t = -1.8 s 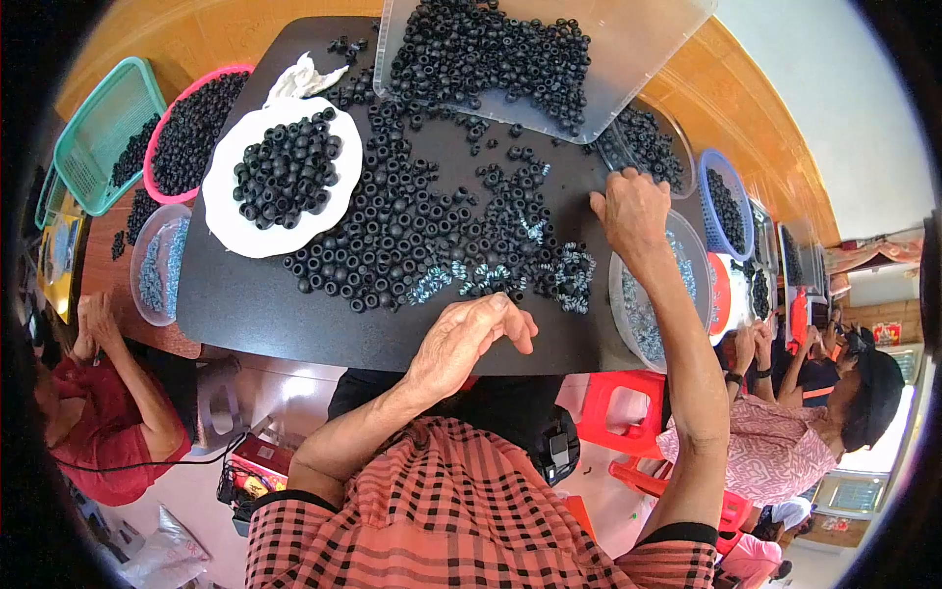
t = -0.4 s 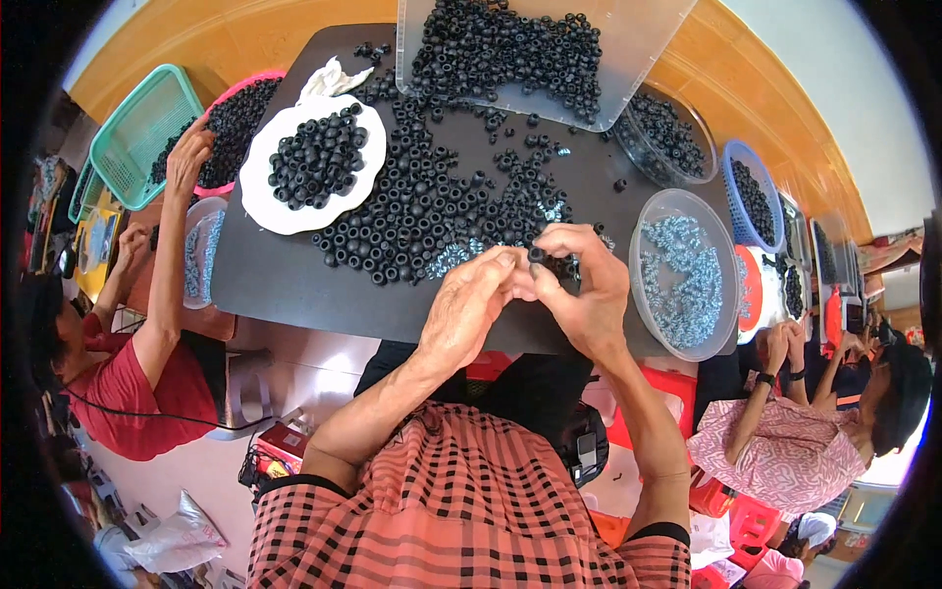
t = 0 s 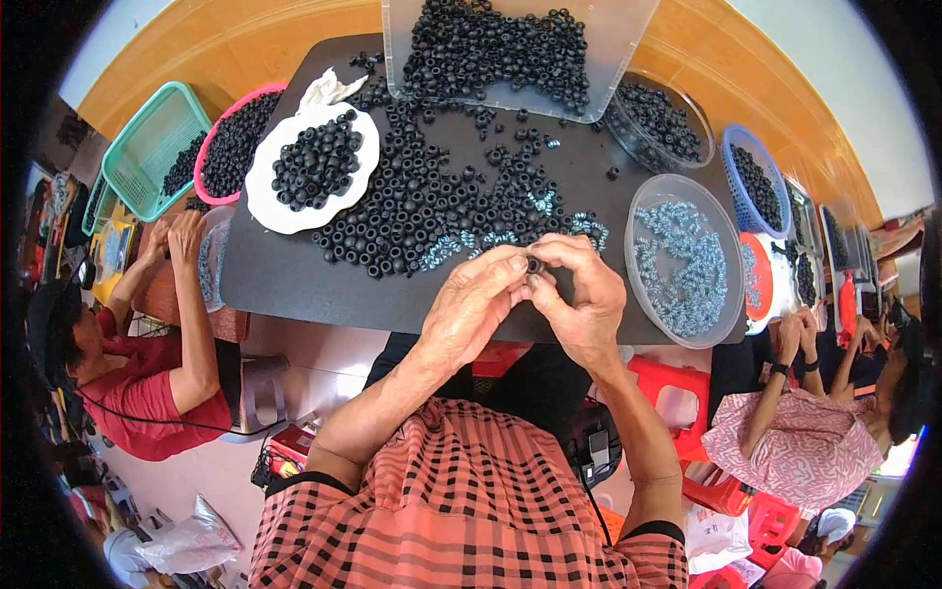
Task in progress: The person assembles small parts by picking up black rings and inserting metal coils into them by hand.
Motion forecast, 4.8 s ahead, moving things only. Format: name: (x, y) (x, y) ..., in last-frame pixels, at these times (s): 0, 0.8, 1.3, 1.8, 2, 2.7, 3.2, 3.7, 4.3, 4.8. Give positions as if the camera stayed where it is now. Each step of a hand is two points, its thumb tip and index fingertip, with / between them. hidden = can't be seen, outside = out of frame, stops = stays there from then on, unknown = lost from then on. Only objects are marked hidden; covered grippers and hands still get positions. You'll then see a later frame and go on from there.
black plastic ring: (534, 265) (545, 277) (545, 275) (546, 276) (546, 270) (538, 274) (533, 276) (532, 280) (549, 277) (557, 283)
left hand: (510, 261)/(534, 261) (517, 271)/(541, 276) (523, 266)/(543, 272) (529, 262)/(546, 271) (528, 264)/(542, 274) (521, 271)/(540, 272) (516, 269)/(539, 273) (517, 272)/(538, 274) (530, 271)/(551, 271) (542, 276)/(562, 276)
right hand: (528, 279)/(539, 251) (538, 293)/(538, 263) (540, 284)/(542, 255) (537, 288)/(547, 261) (541, 284)/(548, 258) (538, 285)/(546, 265) (692, 270)/(691, 259) (669, 277)/(669, 266) (674, 263)/(676, 257) (571, 286)/(566, 272)

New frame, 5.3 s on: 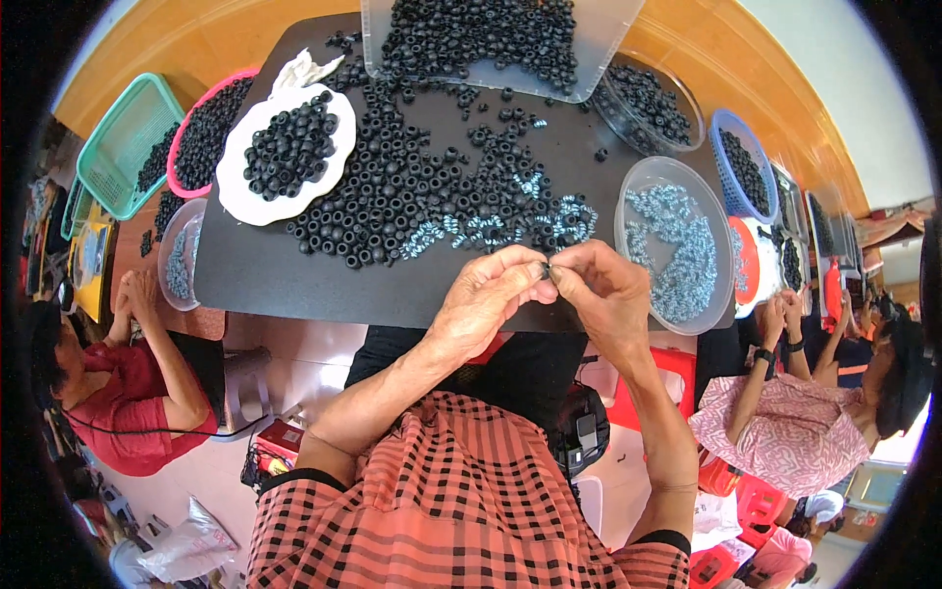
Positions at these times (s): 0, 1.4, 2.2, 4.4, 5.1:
black plastic ring: (545, 271) (499, 256) (499, 260) (502, 251) (545, 215)
left hand: (534, 264)/(554, 266) (483, 261)/(504, 259) (482, 259)/(502, 255) (485, 252)/(508, 246) (455, 254)/(478, 254)
right hand: (556, 272)/(553, 267) (514, 255)/(503, 244) (517, 266)/(510, 253) (491, 265)/(495, 226) (539, 224)/(543, 206)

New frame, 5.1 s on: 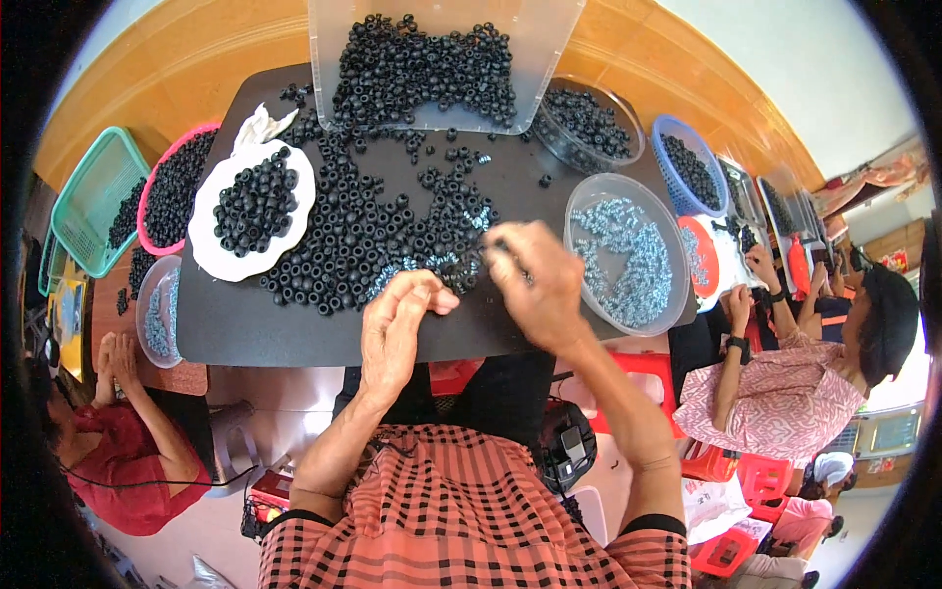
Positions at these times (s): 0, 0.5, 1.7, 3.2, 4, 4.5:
black plastic ring: hidden hidden (468, 283) (461, 303) (466, 308) (470, 310)
left hand: (421, 289)/(442, 288) (461, 306)/(465, 302) (450, 284)/(470, 279) (456, 308)/(470, 307) (465, 313)/(474, 310) (468, 314)/(476, 311)
right hand: (495, 254)/(498, 236) (514, 134)/(508, 118) (467, 296)/(473, 273) (644, 242)/(638, 233) (620, 252)/(617, 242) (610, 253)/(606, 243)

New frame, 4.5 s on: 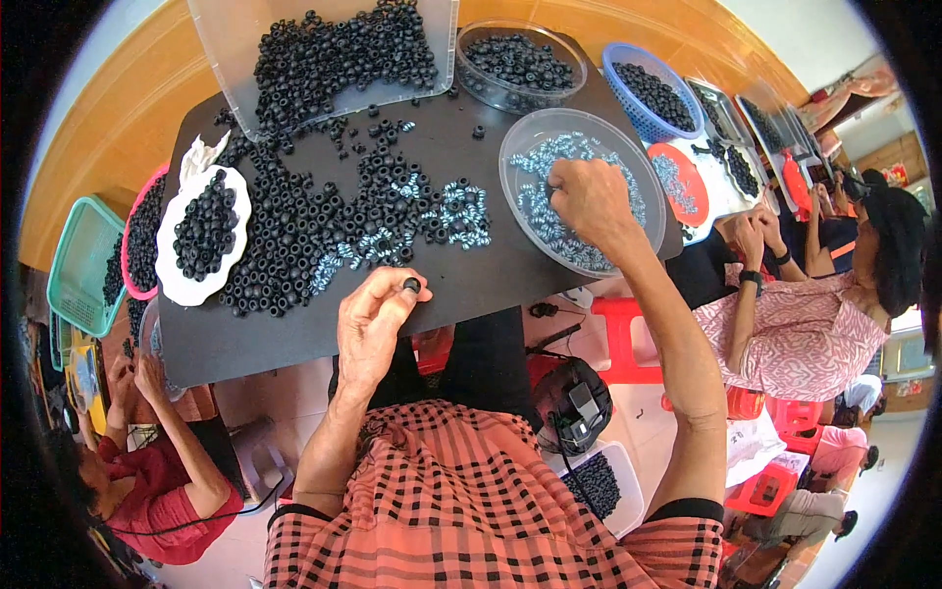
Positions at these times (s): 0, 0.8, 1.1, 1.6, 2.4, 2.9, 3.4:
black plastic ring: (411, 286) (400, 267) (392, 269) (407, 275) (398, 270) (395, 272) (386, 260)
left hand: (408, 290)/(419, 285) (391, 274)/(411, 267) (380, 272)/(396, 262) (391, 285)/(412, 272) (386, 281)/(406, 269) (377, 276)/(404, 269) (368, 267)/(396, 254)
right hand: (567, 194)/(562, 184) (408, 263)/(400, 252) (399, 273)/(396, 257) (382, 239)/(378, 232) (328, 192)/(321, 184) (393, 249)/(385, 245) (403, 255)/(392, 242)

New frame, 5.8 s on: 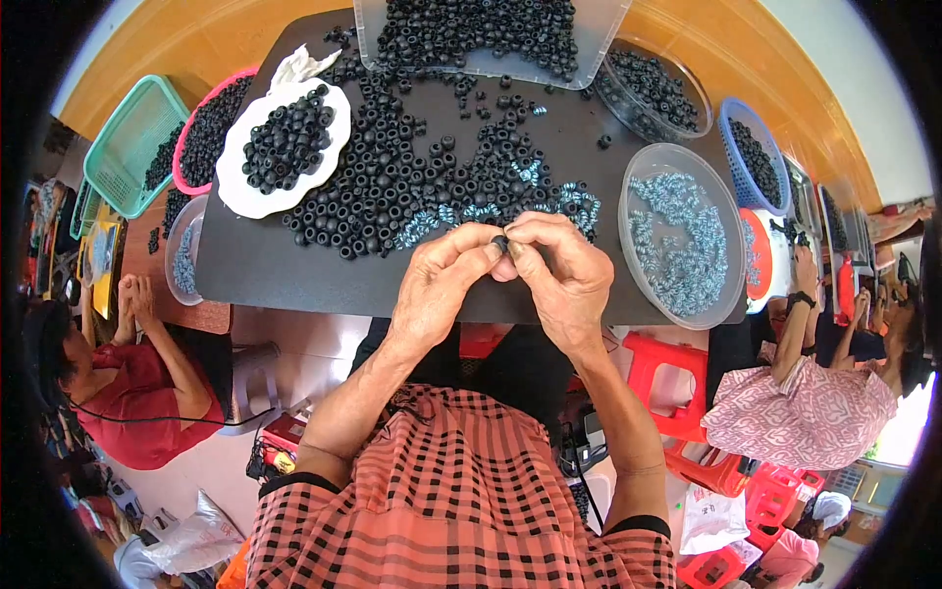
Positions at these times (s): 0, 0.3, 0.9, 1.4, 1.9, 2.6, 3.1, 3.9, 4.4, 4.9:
black plastic ring: (499, 243) (503, 240) (504, 248) (507, 243) (506, 240) (539, 233) (535, 228) (539, 228) (533, 232) (528, 229)
left hand: (488, 249)/(510, 244) (488, 245)/(512, 239) (481, 246)/(508, 242) (484, 239)/(509, 242) (484, 234)/(505, 242) (502, 292)/(522, 301) outside outside outside outside
right hand: (515, 247)/(515, 233) (511, 247)/(510, 222) (500, 258)/(503, 223) (503, 254)/(505, 219) (501, 253)/(505, 217) (525, 239)/(530, 215) (528, 237)/(528, 213) (526, 239)/(527, 216) (524, 238)/(519, 218) (519, 241)/(519, 218)

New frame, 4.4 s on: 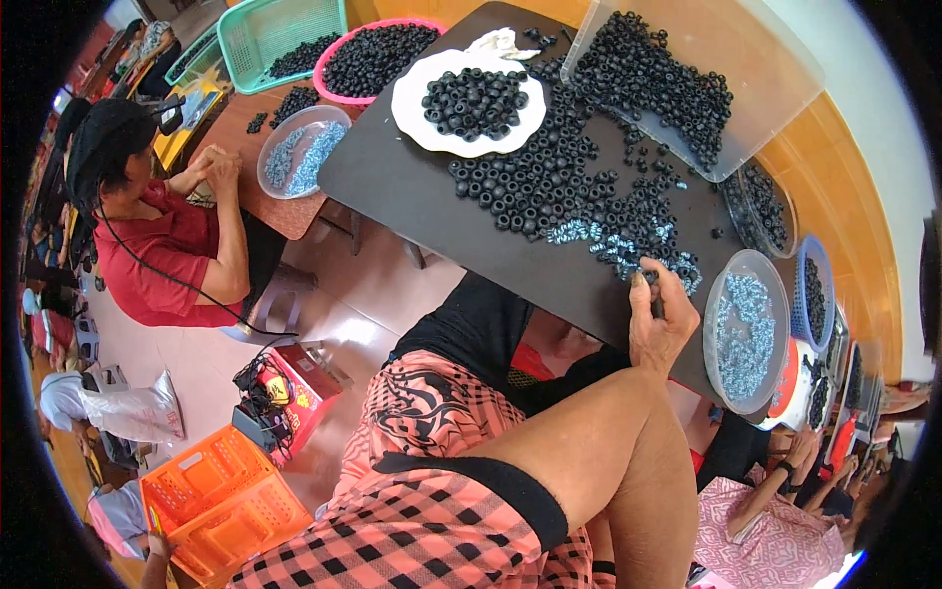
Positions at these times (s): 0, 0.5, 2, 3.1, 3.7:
black plastic ring: (651, 277) (647, 273) (767, 192) hidden hidden
small bluish metal coil: hidden hidden hidden (611, 295) (632, 256)
left hand: outside outside (626, 323)/(624, 321) (595, 288)/(607, 277) (617, 255)/(622, 239)
right hand: (641, 279)/(645, 261) (635, 280)/(645, 261) (763, 196)/(770, 192) (612, 301)/(621, 289) (631, 264)/(642, 252)

